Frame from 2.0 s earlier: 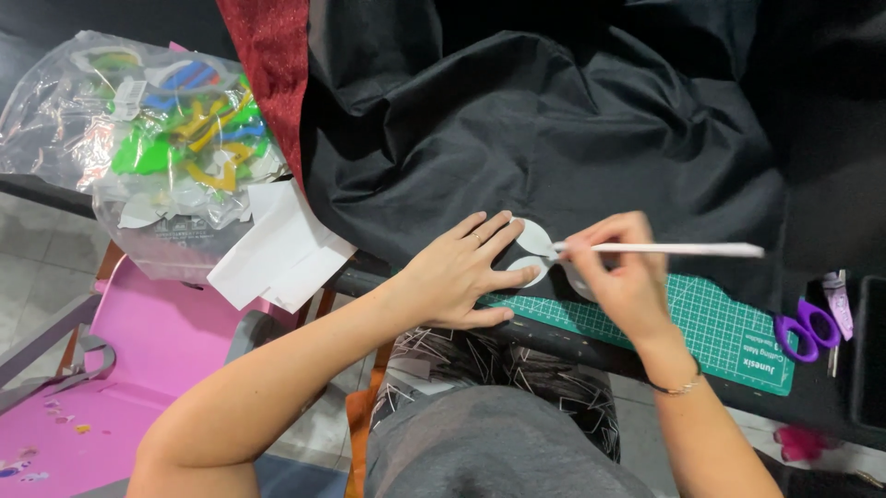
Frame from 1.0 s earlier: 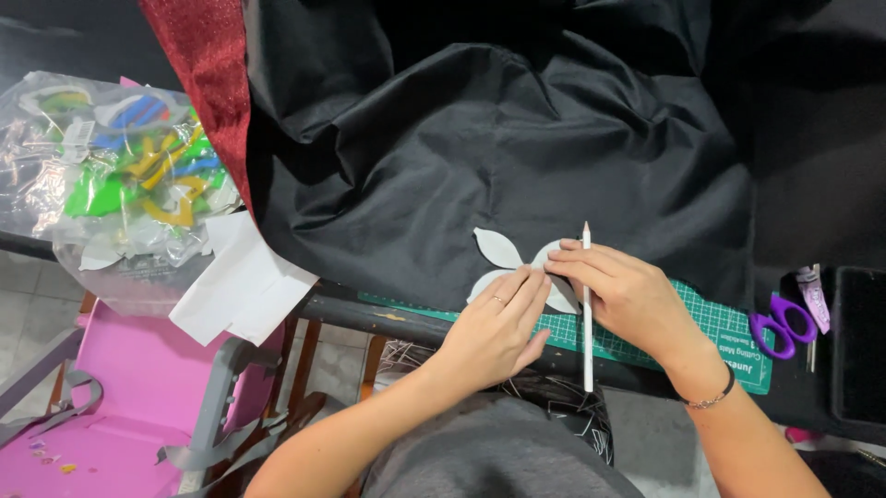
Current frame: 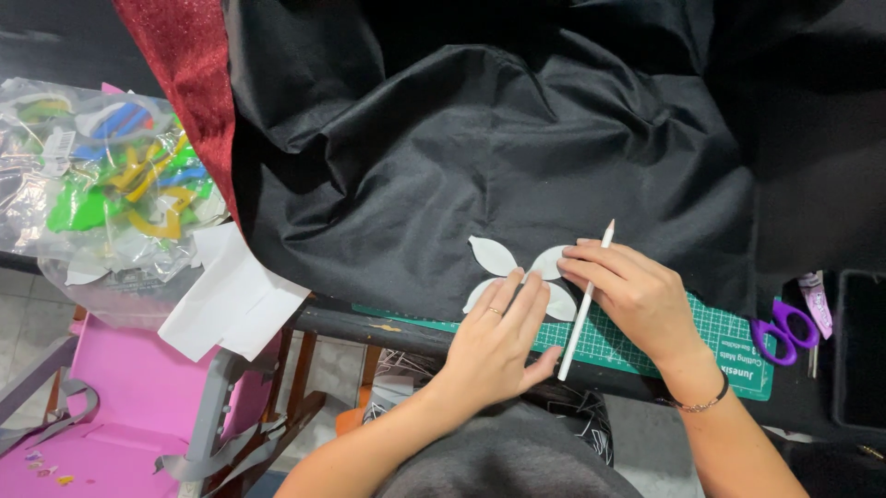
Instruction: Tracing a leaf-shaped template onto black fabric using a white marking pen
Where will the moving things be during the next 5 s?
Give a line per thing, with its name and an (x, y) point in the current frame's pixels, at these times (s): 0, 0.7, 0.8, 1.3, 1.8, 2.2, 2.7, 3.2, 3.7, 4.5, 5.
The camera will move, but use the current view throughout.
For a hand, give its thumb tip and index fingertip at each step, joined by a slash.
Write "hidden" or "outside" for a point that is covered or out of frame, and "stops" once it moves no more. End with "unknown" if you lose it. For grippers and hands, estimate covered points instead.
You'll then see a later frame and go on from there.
white marking pencil: (587, 300) (630, 304) (643, 316) (598, 336) (579, 330) (580, 328) (580, 328) (577, 325) (582, 325) (682, 280) (601, 204)
left hand: (560, 347)/(545, 287) (542, 362)/(555, 310) (543, 361)/(556, 310) (545, 364)/(555, 310) (489, 363)/(490, 320) (437, 318)/(435, 294) (485, 309)/(478, 283) (484, 307)/(479, 284) (540, 317)/(540, 279) (574, 326)/(565, 261) (575, 327)/(563, 259)
right hand: (570, 272)/(564, 262) (609, 260)/(586, 251) (620, 270)/(601, 261) (571, 302)/(558, 297) (562, 302)/(553, 299) (559, 300)/(549, 297) (558, 302)/(543, 291) (552, 300)/(539, 288) (556, 303)/(545, 289) (640, 236)/(607, 250) (552, 240)/(571, 226)

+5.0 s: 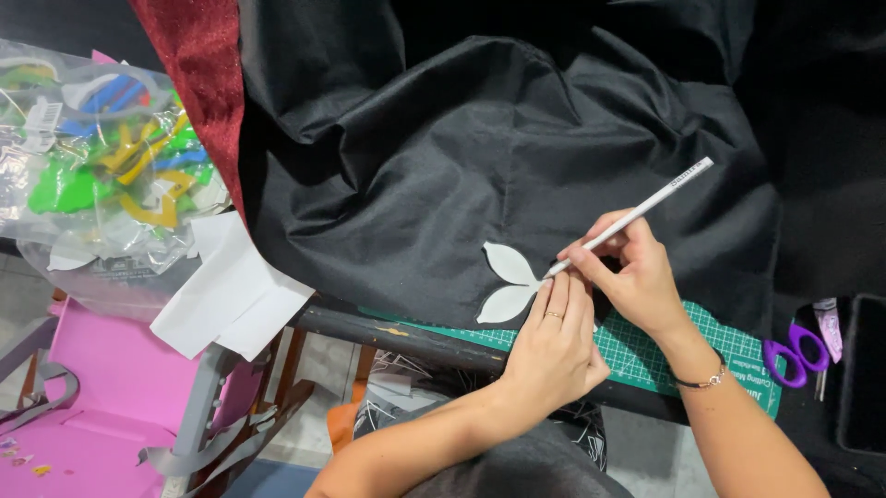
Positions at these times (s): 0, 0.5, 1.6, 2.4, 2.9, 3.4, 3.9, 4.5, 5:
white marking pencil: (627, 219) (637, 213) (678, 229) (700, 246) (699, 253) (695, 260) (701, 259) (691, 260) (681, 264)
left hand: (591, 343)/(584, 273) (588, 345)/(585, 271) (592, 342)/(586, 275) (593, 342)/(592, 273) (596, 335)/(597, 265) (597, 335)/(600, 268) (569, 278)/(579, 274) (581, 276)/(588, 276) (580, 278)/(580, 278)
right hand: (573, 253)/(594, 239) (576, 246)/(599, 234) (613, 234)/(640, 236) (629, 240)/(651, 245) (630, 241)/(651, 250) (629, 246)/(651, 256) (632, 244)/(652, 255) (629, 245)/(648, 257) (622, 252)/(640, 265)

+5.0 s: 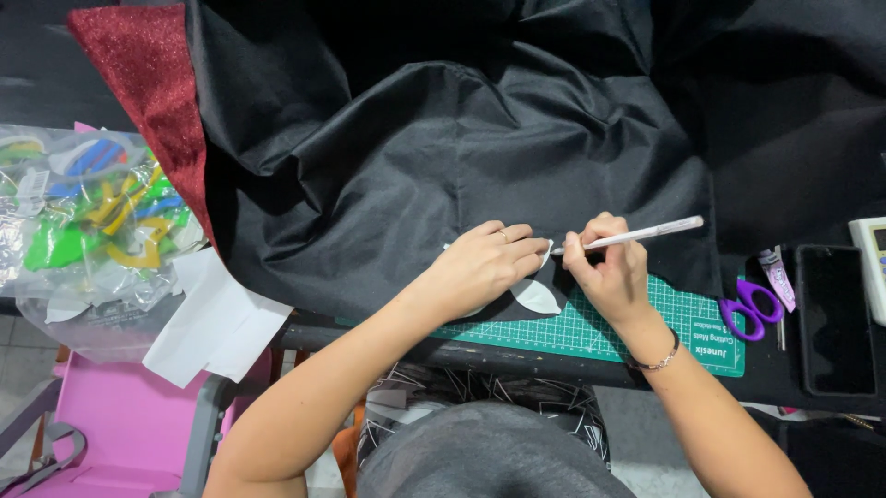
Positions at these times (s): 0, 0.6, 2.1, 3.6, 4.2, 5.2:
white marking pencil: (626, 237) (607, 250) (617, 290) (668, 322) (643, 348) (688, 186)
white four-leaf template: (501, 277) (501, 277) (503, 278) (512, 198) stops
left hand: (532, 260)/(533, 261) (536, 264)/(534, 261) (521, 268)/(533, 241) (475, 370)/(469, 369) (419, 352)/(413, 351) (360, 187)/(350, 114)
right hand: (574, 234)/(590, 243) (546, 256)/(565, 264) (591, 238)/(584, 229) (613, 286)/(636, 281) (608, 298)/(634, 310) (620, 191)/(650, 137)

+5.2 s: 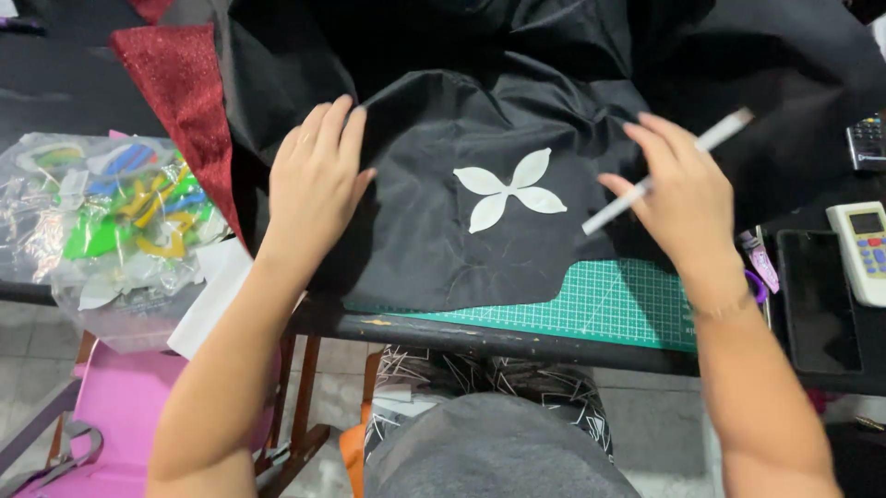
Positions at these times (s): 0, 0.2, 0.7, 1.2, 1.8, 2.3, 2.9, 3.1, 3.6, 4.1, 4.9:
white marking pencil: (667, 170) (637, 127) (673, 81) (779, 62) (579, 242) (559, 270) (676, 208) (667, 205) (647, 220) (628, 266) (579, 316)
white four-leaf template: (509, 190) (509, 190) (524, 163) (600, 166) (594, 189) (594, 189) (594, 189) (590, 188) (576, 197) (492, 247) (478, 273)
black fabric with red glitter side: (461, 149) (460, 146) (475, 122) (547, 122) (543, 139) (534, 146) stops
left hand: (369, 179)/(360, 111) (364, 161)/(349, 87) (363, 127)/(343, 113) (417, 126)/(418, 129) (487, 194)/(493, 172) (434, 265)/(406, 193) (522, 298)/(526, 233) (530, 298)/(532, 238) (556, 227)/(532, 207) (468, 258)/(465, 267) (450, 288)/(443, 297)
right hand: (607, 178)/(630, 127) (584, 162)/(613, 105) (633, 90)/(648, 81) (726, 72)/(746, 67) (536, 248)/(538, 208) (517, 287)/(511, 235) (620, 210)/(651, 178) (613, 215)/(639, 189) (604, 228)/(624, 202) (594, 252)/(595, 243) (543, 299)/(534, 292)

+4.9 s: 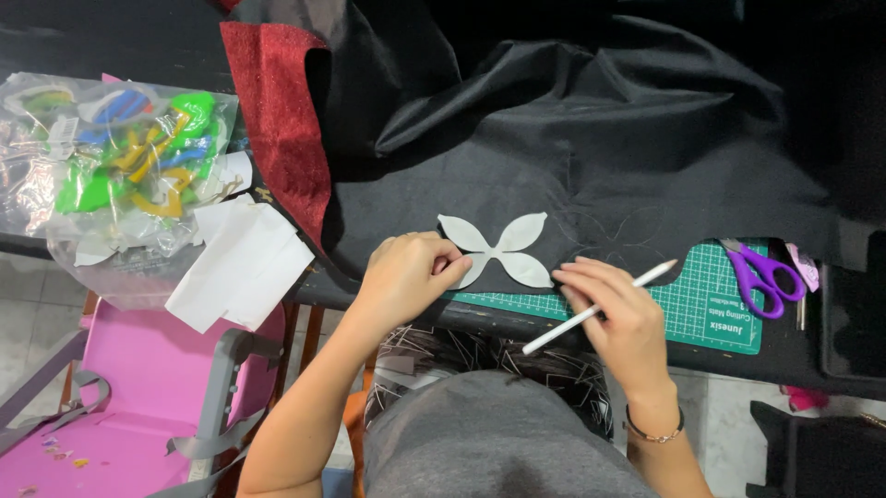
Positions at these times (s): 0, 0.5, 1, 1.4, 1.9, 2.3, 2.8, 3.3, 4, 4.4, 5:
white marking pencil: (601, 306) (578, 308) (582, 309) (584, 308) (569, 275) (558, 268) (564, 261) (564, 260) (559, 269) (569, 264) (575, 263)
left hand: (462, 267)/(454, 276) (451, 271)/(441, 268) (457, 294)/(446, 257) (454, 290)/(445, 256) (514, 301)/(505, 256) (515, 304)/(504, 252) (525, 308)/(495, 249) (535, 297)/(503, 247) (535, 314)/(511, 249) (545, 304)/(509, 243) (560, 301)/(533, 235)
right hand: (562, 285)/(553, 277) (541, 289)/(529, 279) (541, 294)/(536, 273) (543, 293)/(539, 274) (524, 266)/(525, 237) (513, 271)/(514, 239) (519, 273)/(515, 237) (522, 275)/(516, 239) (521, 275)/(517, 240) (528, 278)/(544, 214) (561, 267)/(537, 222)

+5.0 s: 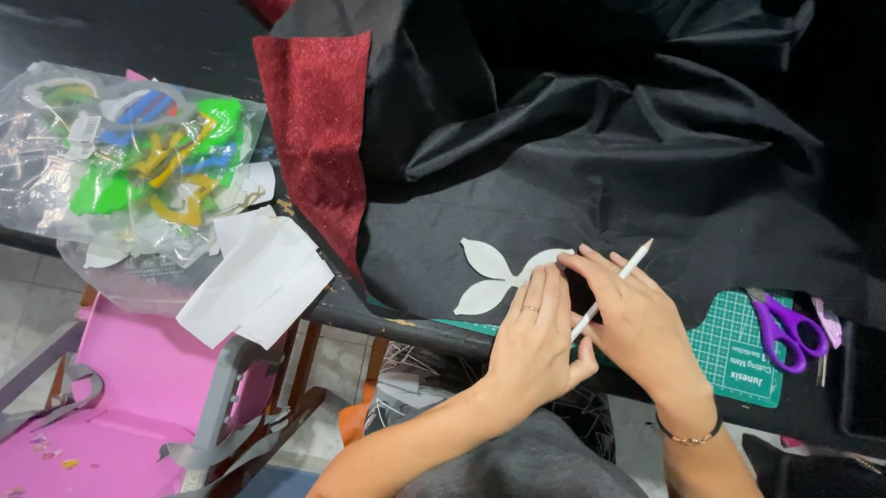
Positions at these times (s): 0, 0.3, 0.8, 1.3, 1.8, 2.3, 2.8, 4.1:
white marking pencil: (602, 303) (606, 295) (680, 254) (614, 231) (608, 232) (604, 235) (610, 237) (624, 227)
right hand: (586, 305)/(567, 259) (585, 311)/(561, 256) (625, 228)/(602, 249) (559, 241)/(584, 240) (554, 244)/(578, 241) (549, 246)/(572, 243) (552, 246)/(576, 245) (569, 234)/(589, 233)

